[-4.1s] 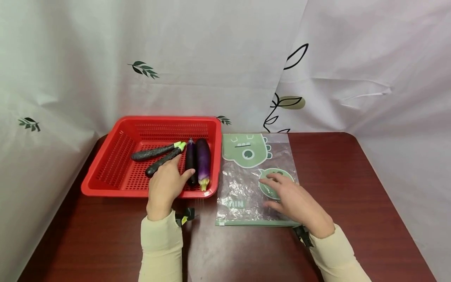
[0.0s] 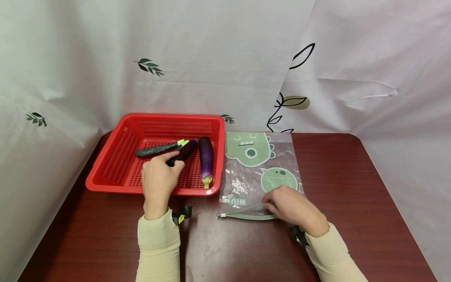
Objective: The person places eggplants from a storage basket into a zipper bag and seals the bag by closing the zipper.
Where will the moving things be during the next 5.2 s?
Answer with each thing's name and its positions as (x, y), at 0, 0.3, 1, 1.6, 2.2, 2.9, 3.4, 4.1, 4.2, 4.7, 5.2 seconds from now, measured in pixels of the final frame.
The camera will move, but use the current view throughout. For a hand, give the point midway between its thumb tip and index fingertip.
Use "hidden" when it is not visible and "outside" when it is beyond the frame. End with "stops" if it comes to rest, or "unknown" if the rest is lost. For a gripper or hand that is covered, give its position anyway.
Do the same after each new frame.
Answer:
slim dark eggplant: (183, 154) (180, 152) (178, 149) (178, 148) (179, 147) (181, 149) (188, 151) (197, 155) (197, 155) (201, 161) (208, 166)
left hand: (172, 157) (168, 156) (165, 153) (164, 152) (163, 152) (164, 152) (170, 154) (179, 158) (180, 159) (183, 162) (189, 167)
right hand: (265, 211) (263, 207) (261, 199) (263, 194) stops

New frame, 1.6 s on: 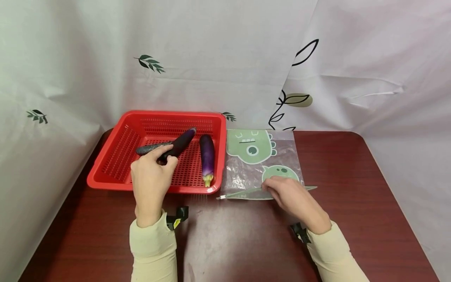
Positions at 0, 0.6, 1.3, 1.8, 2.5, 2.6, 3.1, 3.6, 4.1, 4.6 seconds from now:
slim dark eggplant: (179, 146) (179, 145) (182, 147) (189, 149) (198, 154) (198, 153) (202, 159) (209, 164) (219, 172) (225, 176)
left hand: (165, 150) (164, 150) (165, 150) (171, 152) (180, 156) (181, 157) (184, 160) (190, 165) (200, 173) (208, 177)

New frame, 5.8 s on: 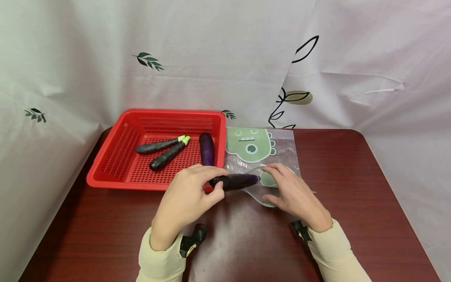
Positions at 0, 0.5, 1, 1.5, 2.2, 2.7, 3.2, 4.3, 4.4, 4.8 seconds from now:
slim dark eggplant: (235, 182) (237, 182) (239, 182) (242, 182) (245, 183) (247, 184) (249, 185) (252, 186) stops
left hand: (222, 181) (225, 181) (228, 183) (232, 185) (236, 185) (238, 186) (242, 188) (247, 191) stops
right hand: (260, 185) (269, 175) (272, 175) stops

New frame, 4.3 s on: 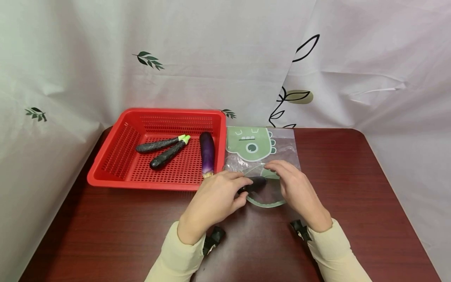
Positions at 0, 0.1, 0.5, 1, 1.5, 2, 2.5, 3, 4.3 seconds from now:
slim dark eggplant: (252, 185) (252, 185) (254, 184) (257, 183) (260, 182) (263, 182) (264, 182) (265, 184) (264, 187)
left hand: (247, 190) (247, 190) (249, 191) (250, 194) (251, 194) (253, 196) (254, 195) (252, 193) (251, 190)

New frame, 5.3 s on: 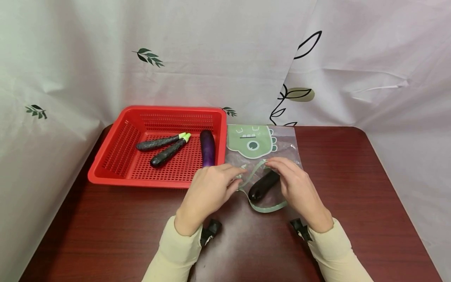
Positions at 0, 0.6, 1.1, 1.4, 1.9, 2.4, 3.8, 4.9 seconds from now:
left hand: (241, 178) (230, 172) (224, 167) (219, 165) (216, 162) (212, 160) (210, 165) (211, 166)

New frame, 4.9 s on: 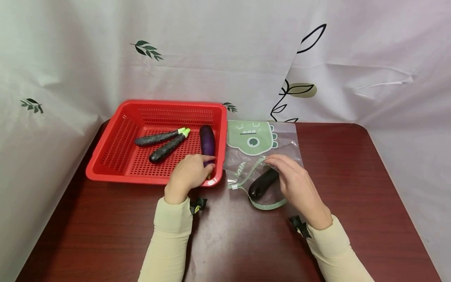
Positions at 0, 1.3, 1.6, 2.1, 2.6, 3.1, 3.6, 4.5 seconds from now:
purple eggplant with yellow-green stem: (208, 148) (207, 149) (207, 148) (207, 147) (206, 144) (205, 142) (204, 139) (202, 138)
left hand: (211, 162) (207, 161) (207, 161) (204, 159) (202, 158) (201, 157) (200, 156) (198, 155)

